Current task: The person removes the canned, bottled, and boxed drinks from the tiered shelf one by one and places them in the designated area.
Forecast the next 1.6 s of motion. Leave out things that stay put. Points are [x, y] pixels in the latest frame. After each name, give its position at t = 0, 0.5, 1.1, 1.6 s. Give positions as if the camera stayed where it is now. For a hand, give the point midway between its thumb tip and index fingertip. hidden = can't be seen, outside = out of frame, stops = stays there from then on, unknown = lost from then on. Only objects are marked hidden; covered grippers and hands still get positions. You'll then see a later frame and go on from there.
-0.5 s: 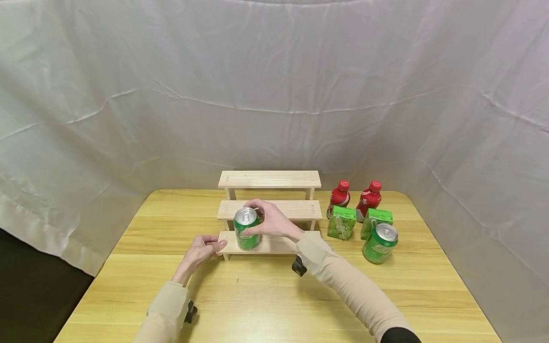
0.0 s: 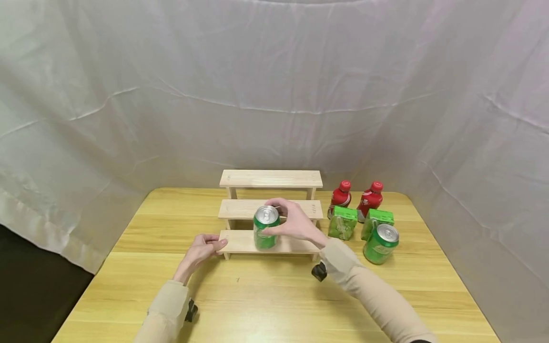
green soda can: [266, 229] [305, 229] [343, 230] [346, 238]
right hand: [265, 219] [306, 219] [344, 222] [347, 230]

